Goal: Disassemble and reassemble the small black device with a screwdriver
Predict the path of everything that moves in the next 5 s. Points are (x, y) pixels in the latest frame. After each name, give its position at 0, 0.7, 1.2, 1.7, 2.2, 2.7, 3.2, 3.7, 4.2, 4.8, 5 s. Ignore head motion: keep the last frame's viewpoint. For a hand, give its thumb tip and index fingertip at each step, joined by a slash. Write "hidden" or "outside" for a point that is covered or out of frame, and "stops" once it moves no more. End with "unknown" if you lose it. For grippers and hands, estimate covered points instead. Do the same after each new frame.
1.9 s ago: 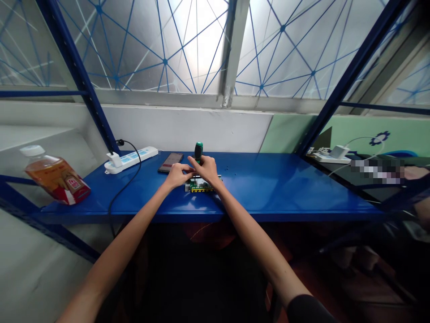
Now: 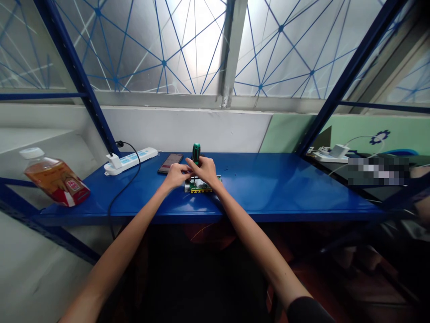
green and black screwdriver: (196, 156) (195, 156) (195, 156) (195, 156) (196, 156) (197, 156) (197, 157) (197, 157) (200, 156) (210, 151) (237, 151)
right hand: (188, 159)/(195, 169) (188, 159)/(195, 168) (188, 159)/(194, 167) (188, 159)/(193, 167) (188, 159)/(194, 167) (188, 159)/(194, 167) (188, 160)/(192, 164) (188, 159)/(193, 164) (191, 156)/(195, 164) (203, 149)/(207, 161) (228, 148)/(229, 157)

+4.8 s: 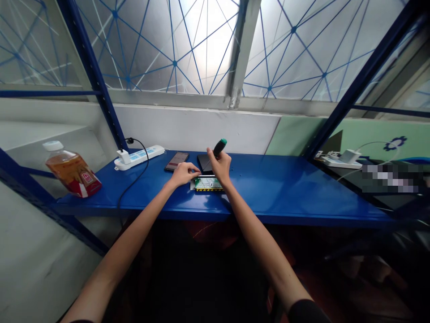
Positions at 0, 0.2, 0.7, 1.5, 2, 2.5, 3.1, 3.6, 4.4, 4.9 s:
green and black screwdriver: (217, 151) (244, 152) (262, 166) (244, 183) (250, 180) stops
green circuit board with yellow ports: (208, 184) (208, 184) (208, 184) (208, 184) (211, 183) (211, 182) (211, 168) (216, 170) (210, 168) (209, 168)
left hand: (200, 174)/(200, 174) (203, 170)/(204, 171) (237, 177)/(241, 176) (204, 173)/(205, 176) (201, 185)/(197, 177) (201, 189)/(199, 174) (199, 174)/(198, 158) (200, 173)/(202, 166) (207, 174)/(199, 174) (208, 176)/(201, 170)
right hand: (211, 149)/(214, 161) (235, 149)/(236, 157) (256, 162)/(257, 159) (251, 179)/(243, 178) (231, 175)/(234, 172) (218, 190)/(228, 182) (220, 175)/(227, 159) (225, 173)/(229, 162) (226, 172)/(224, 170) (225, 173)/(224, 169)

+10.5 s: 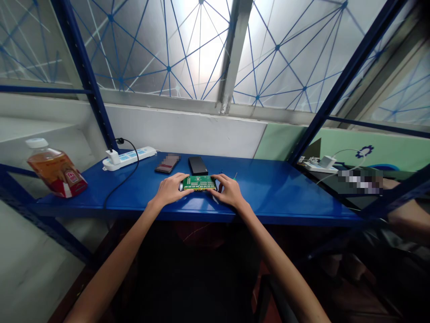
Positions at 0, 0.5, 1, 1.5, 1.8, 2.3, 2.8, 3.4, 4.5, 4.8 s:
green and black screwdriver: (234, 180) (234, 180) (234, 180) (238, 182) (241, 184) (243, 188) (235, 186) (246, 152) (244, 156) (244, 157)
right hand: (209, 189)/(210, 178) (209, 191)/(211, 180) (209, 185)/(213, 180) (244, 176)/(241, 174) (247, 185)/(239, 183) (250, 189)/(240, 184) (241, 187)/(235, 181) (246, 149)/(252, 144) (242, 154)/(248, 150) (244, 153)/(248, 150)

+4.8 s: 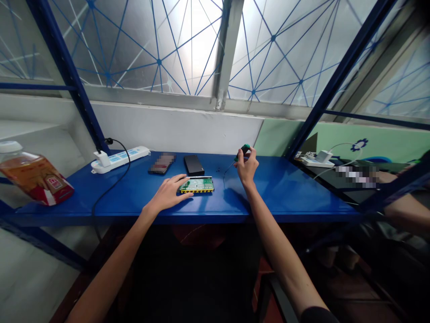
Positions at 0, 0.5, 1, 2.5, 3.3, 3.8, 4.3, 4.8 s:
left hand: (193, 193)/(191, 178) (217, 170)/(213, 164) (222, 173)/(219, 170) (218, 171)/(219, 172) (220, 176)/(221, 175) stops

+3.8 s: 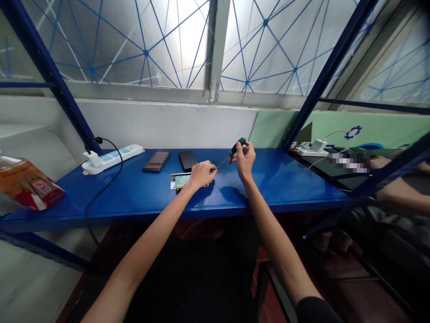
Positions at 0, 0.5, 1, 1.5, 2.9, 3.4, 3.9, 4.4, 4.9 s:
green and black screwdriver: (234, 149) (235, 149) (236, 150) (237, 150) (216, 146) (218, 144) (221, 145) (203, 148) (196, 152)
green circuit board with yellow ports: (183, 181) (183, 181) (183, 181) (183, 181) (192, 181) (195, 180) stops
left hand: (215, 170)/(217, 171) (217, 170)/(218, 169) (217, 172)/(216, 168) (202, 169)/(200, 165) (189, 190)/(187, 172) (196, 187)/(195, 168) (195, 187)/(193, 168) (196, 189)/(195, 173) (197, 189)/(196, 176)
right hand: (238, 142)/(240, 143) (239, 142)/(240, 142) (240, 141)/(241, 143) (243, 140)/(244, 144) (219, 139)/(221, 138) (222, 136)/(222, 136) (228, 135)/(227, 135) (204, 143)/(205, 138) (195, 149)/(197, 142)

